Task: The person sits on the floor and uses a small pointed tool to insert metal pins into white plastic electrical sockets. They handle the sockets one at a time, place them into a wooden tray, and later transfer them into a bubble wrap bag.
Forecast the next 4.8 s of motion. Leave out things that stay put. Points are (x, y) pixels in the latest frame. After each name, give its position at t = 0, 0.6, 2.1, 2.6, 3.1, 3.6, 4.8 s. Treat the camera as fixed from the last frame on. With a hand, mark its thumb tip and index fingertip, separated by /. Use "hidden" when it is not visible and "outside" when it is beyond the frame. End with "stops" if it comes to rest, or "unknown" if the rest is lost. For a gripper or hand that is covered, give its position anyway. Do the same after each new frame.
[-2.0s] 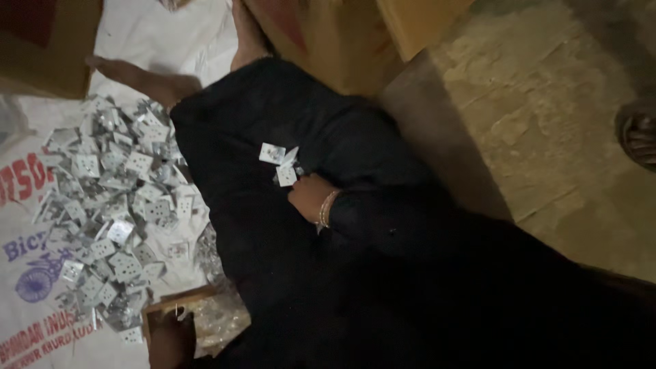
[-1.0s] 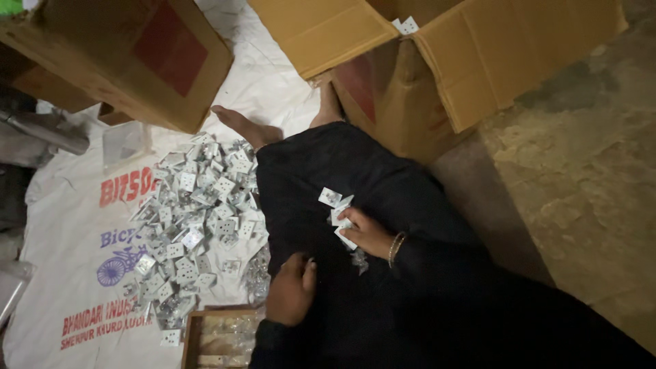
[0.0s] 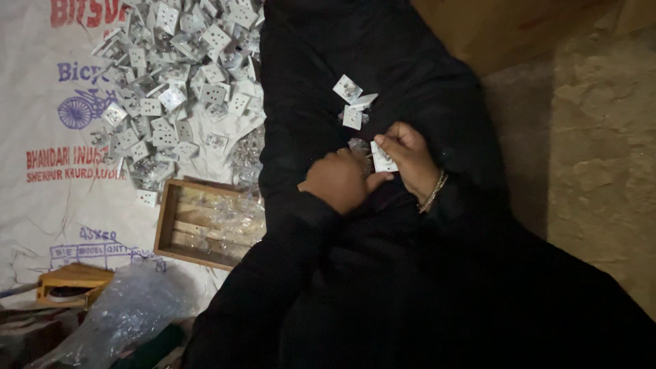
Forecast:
white plastic socket: (383, 157) (395, 161) (397, 160) (379, 162) (395, 171) (394, 164) (400, 157)
left hand: (388, 180)/(352, 167) (402, 180)/(387, 184) (409, 177)/(381, 166) (392, 176)/(374, 182) (405, 191)/(381, 181) (404, 179)/(386, 175) (394, 175)/(403, 152)
right hand: (378, 139)/(386, 142) (400, 131)/(379, 147) (392, 136)/(387, 153) (388, 143)/(370, 151) (394, 151)/(387, 176) (395, 147)/(380, 164) (405, 124)/(380, 153)

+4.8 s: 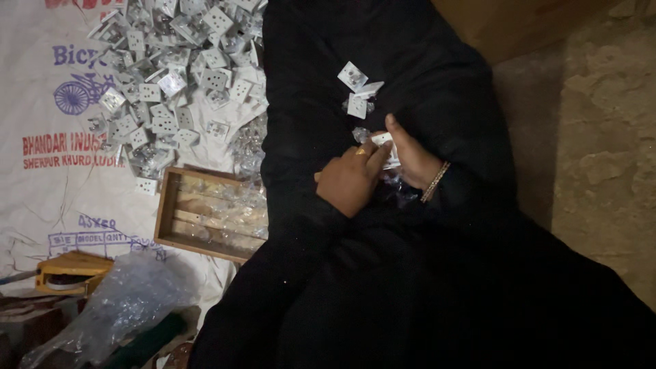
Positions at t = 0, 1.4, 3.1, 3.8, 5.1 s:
small screwdriver: hidden (356, 125) (316, 95) hidden hidden
white plastic socket: (370, 89) (370, 89) (370, 89) (370, 89) (359, 47)
left hand: (376, 168)/(386, 145) (372, 134)/(372, 139) (302, 125)/(305, 110) (175, 181)/(170, 181) (157, 148)/(157, 143)
right hand: (390, 115)/(365, 145) (379, 143)/(379, 134) unknown

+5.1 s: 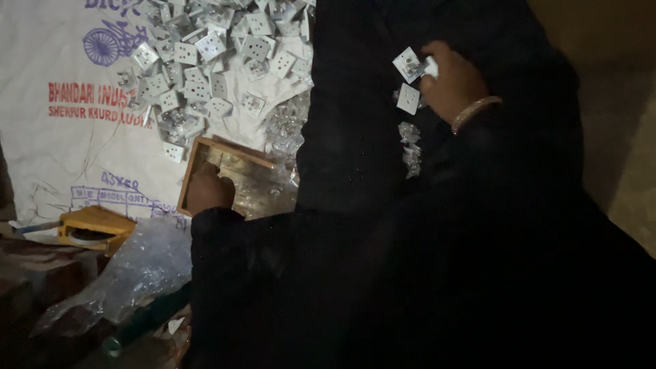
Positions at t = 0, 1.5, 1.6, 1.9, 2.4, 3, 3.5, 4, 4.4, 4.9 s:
small screwdriver: hidden (461, 214) (461, 212) hidden hidden hidden (479, 221) (483, 217) (486, 223) (490, 231)
white plastic socket: (429, 68) (437, 181) (437, 181) (437, 175) (442, 184) (448, 177) (443, 182) stops
left hand: (219, 173)/(218, 166) (490, 254)/(439, 223) (489, 252)/(439, 221) (494, 241)/(459, 226) (499, 246)/(469, 245) (493, 230)/(465, 257) (507, 261)/(460, 230) (512, 257)/(460, 224) (509, 249)/(471, 236) (508, 245)/(477, 243)
right hand: (430, 82)/(432, 57) (482, 193)/(473, 199) (483, 193)/(476, 198) (484, 186)/(479, 190) (510, 195)/(476, 201) (501, 202)/(485, 195) (496, 187)/(477, 202) (494, 189)/(482, 204) (497, 187)/(483, 203) (506, 202)/(472, 218)

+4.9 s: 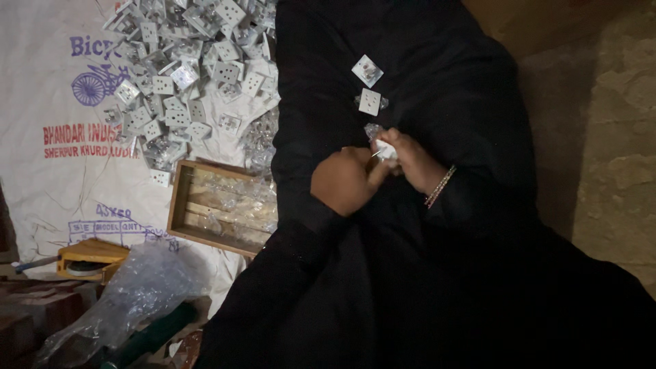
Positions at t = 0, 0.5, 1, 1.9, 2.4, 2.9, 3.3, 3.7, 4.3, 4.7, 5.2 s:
small screwdriver: (375, 155) hidden hidden (364, 154) (363, 155) (361, 155) (359, 156) (346, 138) (343, 131) (348, 129) hidden
white plastic socket: (386, 151) (383, 157) (398, 129) (383, 150) (385, 158) (401, 127) (386, 131) (367, 146) (371, 157) (379, 158) (381, 153)
left hand: (388, 162)/(371, 169) (384, 165)/(368, 172) (399, 196)/(385, 193) (384, 164)/(354, 168) (386, 174)/(363, 174) (400, 208)/(375, 203) (370, 168)/(353, 165) (357, 145)/(354, 149) (345, 143)/(343, 147) (356, 146)/(352, 140) (368, 155)/(362, 145)
right hand: (388, 129)/(374, 154) (385, 137)/(363, 153) (419, 99)/(386, 126) (391, 122)/(369, 153) (387, 123)/(372, 162) (417, 96)/(388, 124) (405, 103)/(373, 121) (363, 133)/(350, 133) (368, 158)/(352, 141) (378, 156)/(365, 138) (372, 148)/(366, 129)

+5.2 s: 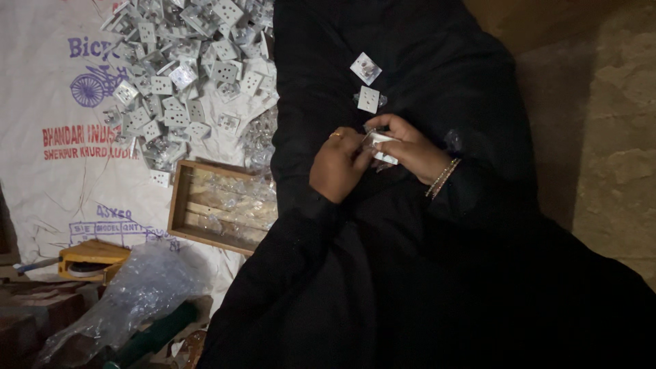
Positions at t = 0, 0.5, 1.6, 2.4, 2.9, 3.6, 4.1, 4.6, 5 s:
small screwdriver: hidden hidden (341, 129) (347, 125) (346, 122) (503, 125) (470, 121) (435, 118) (407, 115)
white plastic socket: (383, 149) (379, 157) (378, 158) (380, 153) (380, 165) (407, 142) (425, 127) (427, 143) (424, 124)
clear plastic piece: (452, 140) (452, 140) (452, 140) (452, 140) (452, 140) hidden hidden hidden (439, 108)
left hand: (371, 150)/(365, 141) (356, 145)/(353, 144) (359, 139)/(355, 150) (363, 139)/(362, 145) (362, 138)/(358, 141) (478, 126)/(485, 116) (422, 114)/(422, 104) (431, 145)/(417, 156) (423, 129)/(404, 137)
right hand: (375, 143)/(368, 125) (372, 155)/(365, 143) (375, 167)/(371, 156) (376, 156)/(370, 125) (379, 165)/(360, 141) (397, 134)/(389, 127) (427, 117)/(411, 109) (435, 120)/(421, 116) (461, 105)/(454, 89)

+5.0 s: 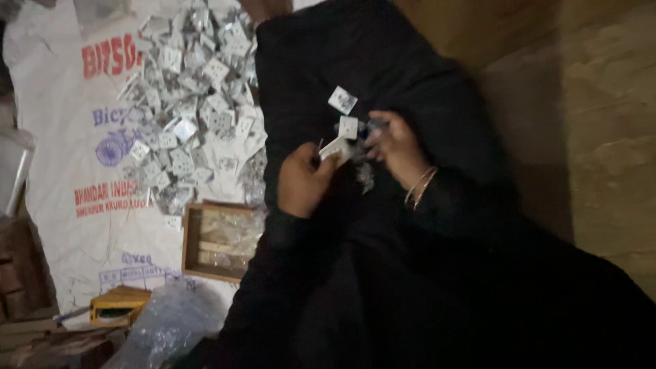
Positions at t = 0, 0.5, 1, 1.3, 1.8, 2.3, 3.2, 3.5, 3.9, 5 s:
small screwdriver: (320, 146) (362, 94) outside (423, 62) (381, 140) (398, 147) (428, 160) (396, 160) hidden hidden
white plastic socket: (336, 152) (429, 5) (494, 9) (403, 106) (394, 155) (492, 55) hidden hidden hidden hidden
clear plastic piece: (375, 131) (398, 153) (434, 126) (455, 134) (492, 147) hidden hidden (354, 178) (270, 172) hidden
left hand: (334, 156)/(322, 165) (417, 15)/(402, 23) (478, 17)/(448, 21) (405, 100)/(382, 104) (390, 154)/(374, 158) (454, 82)/(444, 65) (429, 172)/(420, 142) (406, 162)/(393, 139) (344, 156)/(341, 145) (216, 243)/(198, 238)
right hand: (377, 129)/(371, 115) (380, 145)/(367, 143) (395, 130)/(384, 136) (417, 122)/(416, 128) (396, 147)/(397, 147) (396, 139)/(389, 141) (412, 145)/(397, 110) (391, 150)/(381, 111) (350, 134)/(341, 121) (347, 141)/(354, 122)

